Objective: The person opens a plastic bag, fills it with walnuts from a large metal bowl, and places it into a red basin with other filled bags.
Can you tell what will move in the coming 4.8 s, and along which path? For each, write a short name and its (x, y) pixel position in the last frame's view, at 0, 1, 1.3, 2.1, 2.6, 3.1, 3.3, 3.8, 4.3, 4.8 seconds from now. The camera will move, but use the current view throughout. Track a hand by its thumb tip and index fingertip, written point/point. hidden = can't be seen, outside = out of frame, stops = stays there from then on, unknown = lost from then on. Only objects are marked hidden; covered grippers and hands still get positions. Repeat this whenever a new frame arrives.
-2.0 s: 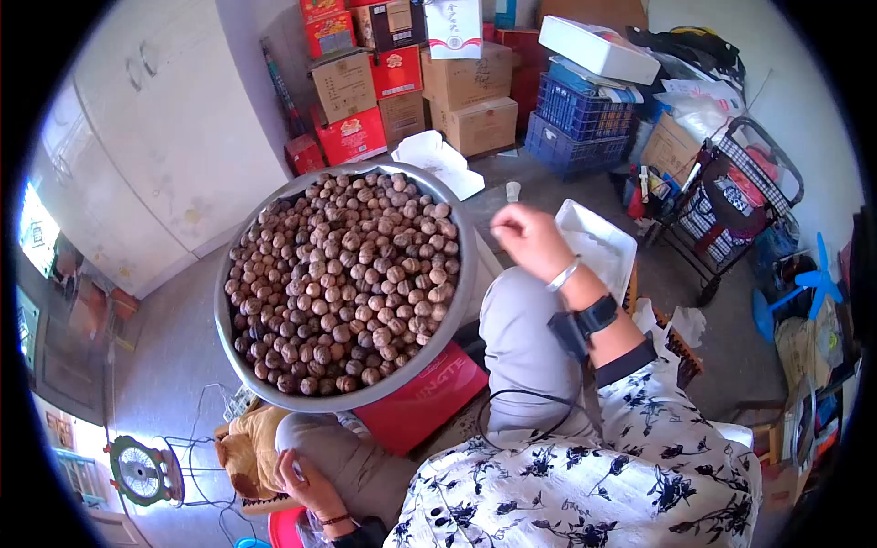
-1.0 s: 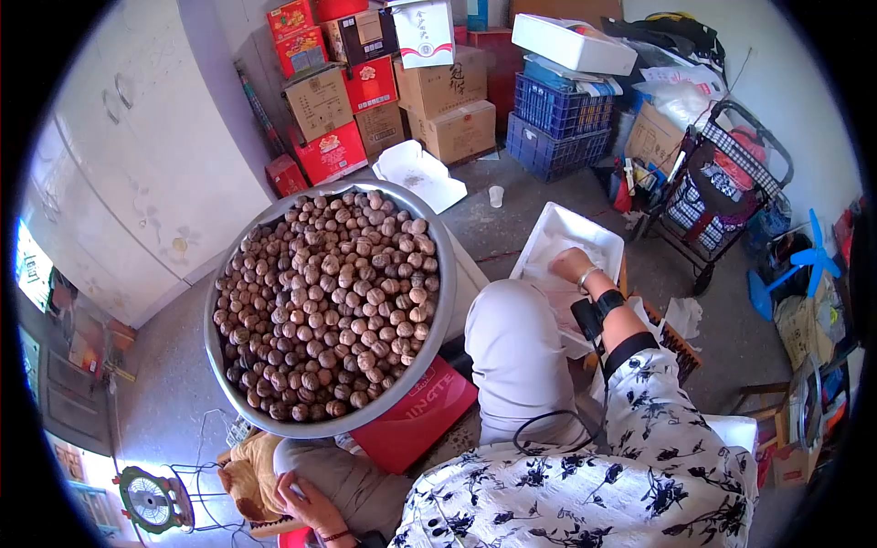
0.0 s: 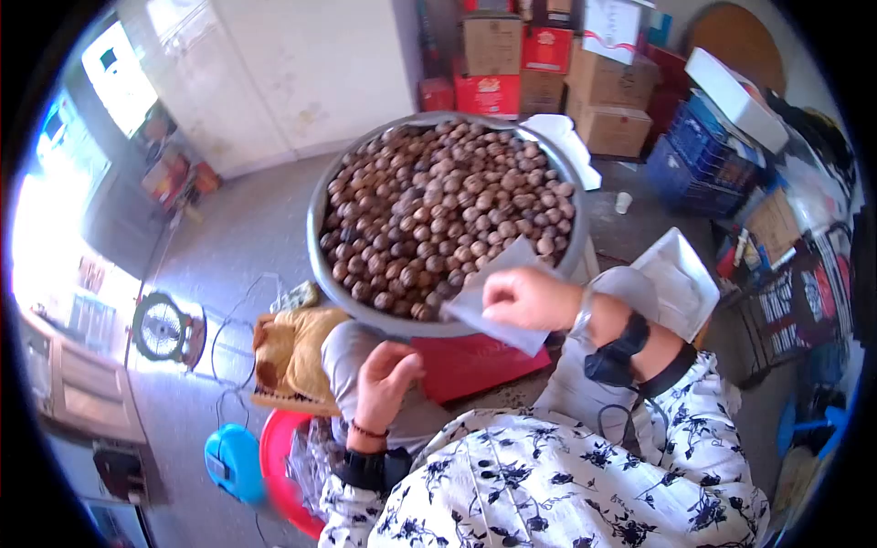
small clear plastic bag: (496, 304) (443, 384) (434, 378) (426, 359) (427, 370) (425, 378) (426, 376) (427, 364) stops
brown walnut: hidden hidden hidden hidden (470, 274) (430, 359) (429, 362) hidden hidden hidden
left hand: (414, 355)/(414, 354) (413, 365)/(419, 374) (403, 371)/(403, 378) (397, 372)/(401, 355) (395, 356)/(398, 338) (395, 356)/(398, 341) (393, 358)/(399, 345) (405, 357)/(399, 333) (398, 358)/(404, 336) (398, 358)/(403, 336)
right hand: (488, 313)/(491, 310) (427, 372)/(429, 373) (429, 356)/(433, 358) (441, 317)/(439, 311) (474, 276)/(471, 268) (442, 365)/(422, 350) (443, 361)/(424, 344) (444, 346)/(423, 344) (453, 243)/(456, 234) (494, 229)/(502, 218)

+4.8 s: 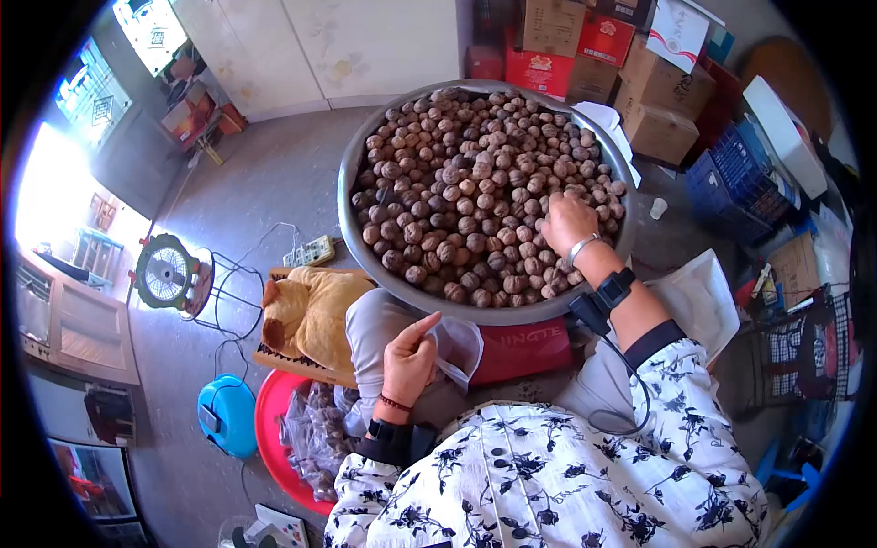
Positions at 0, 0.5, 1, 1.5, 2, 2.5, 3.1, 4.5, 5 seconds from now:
brown walnut: (548, 205) (450, 335) hidden hidden hidden hidden hidden hidden hidden
brown walnut: hidden hidden (545, 201) (533, 212) (457, 307) hidden hidden hidden hidden
right hand: (544, 217)/(553, 206) (459, 338)/(451, 320) (540, 204)/(549, 190) (532, 215)/(535, 203) (464, 312)/(455, 293) (504, 231)/(507, 219) (530, 209)/(540, 196) (491, 277)/(485, 264) (542, 245)/(543, 240)

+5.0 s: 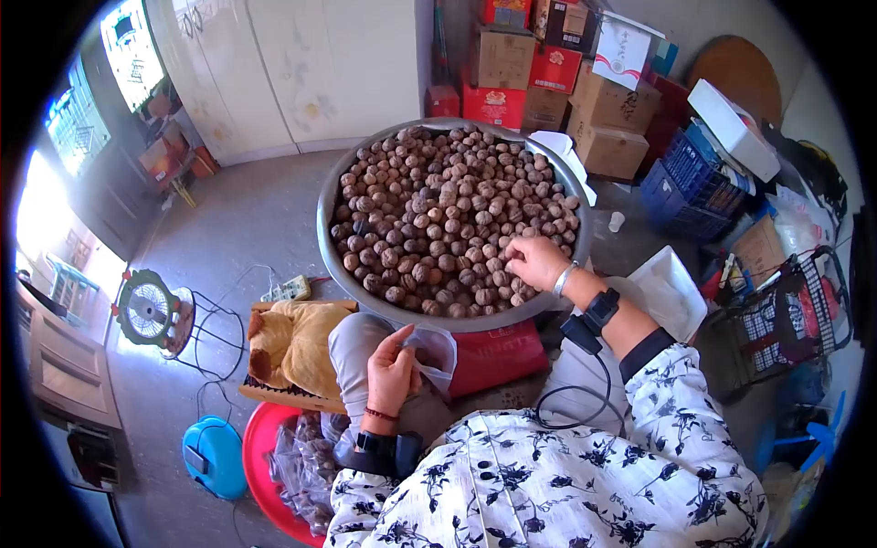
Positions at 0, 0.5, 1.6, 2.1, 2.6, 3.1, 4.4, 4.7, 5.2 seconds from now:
small clear plastic bag: (433, 358) (448, 361) (487, 335) (485, 335) (482, 336) (482, 340) (438, 375) stops
brown walnut: hidden hidden hidden hidden hidden hidden hidden (501, 211) (439, 328)
left hand: (410, 343)/(413, 326) (424, 348)/(427, 327) (301, 389)/(298, 385) unknown
right hand: (509, 259)/(510, 254) (527, 253)/(527, 253) (476, 315)/(480, 313) (476, 311)/(478, 308) (472, 312)/(475, 308) (475, 316)/(479, 314) (504, 214)/(497, 195) (499, 209)/(503, 201) (447, 329)/(441, 315)

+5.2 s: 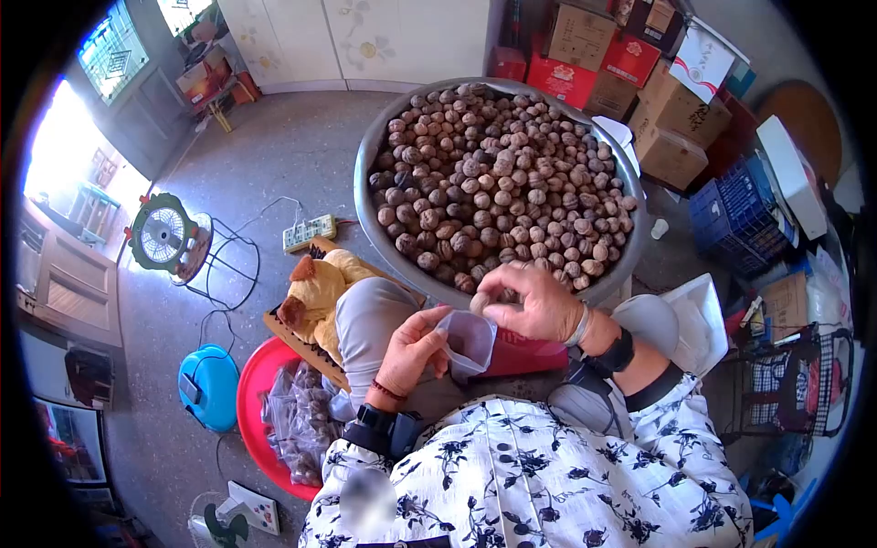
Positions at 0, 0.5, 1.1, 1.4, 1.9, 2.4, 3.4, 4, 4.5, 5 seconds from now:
brown walnut: hidden hidden (538, 199) (533, 211) (482, 280) hidden hidden hidden hidden hidden
brown walnut: hidden hidden hidden hidden hidden hidden (527, 216) (468, 314) hidden hidden
right hand: (490, 306)/(486, 290) (538, 212)/(544, 207) (533, 195)/(551, 189) (533, 212)/(538, 196) (493, 285)/(487, 263) (522, 231)/(526, 221) (525, 221)/(526, 197) (485, 317)/(475, 289) (522, 217)/(527, 206) (516, 211)/(523, 194)

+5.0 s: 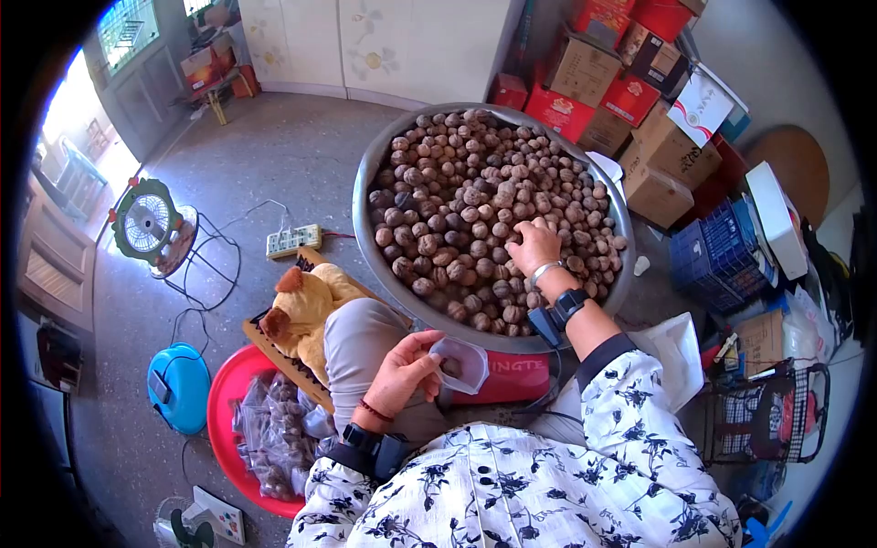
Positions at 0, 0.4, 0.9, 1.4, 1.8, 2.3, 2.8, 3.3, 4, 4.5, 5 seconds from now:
brown walnut: (514, 240) (511, 257) (480, 321) hidden hidden hidden hidden hidden hidden hidden hidden
brown walnut: hidden hidden hidden hidden (507, 238) (505, 250) (480, 302) hidden hidden hidden hidden
brown walnut: hidden hidden hidden hidden hidden hidden hidden hidden hidden (503, 231) (495, 269)
right hand: (511, 242)/(519, 226) (510, 259)/(511, 242) (488, 330)/(483, 307) (507, 248)/(517, 237) (506, 242)/(512, 227) (503, 250)/(506, 237) (485, 304)/(488, 290) (490, 297)/(494, 286) (507, 223)/(500, 202) (501, 237)/(501, 218) (494, 272)/(499, 255)

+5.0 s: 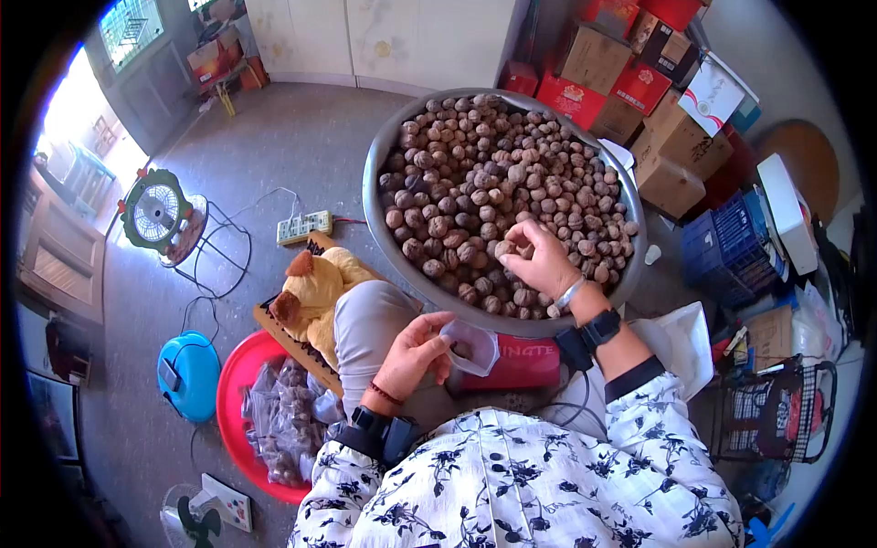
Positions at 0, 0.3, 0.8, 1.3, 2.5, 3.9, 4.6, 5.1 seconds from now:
brown walnut: (506, 251) (489, 300) hidden hidden hidden hidden hidden hidden
right hand: (505, 253)/(510, 237) (495, 308)/(493, 284) (519, 254)/(523, 243) (520, 231)/(524, 220) (527, 223)/(529, 208) (490, 367)/(492, 361) (508, 326)/(507, 319) (504, 250)/(507, 237)

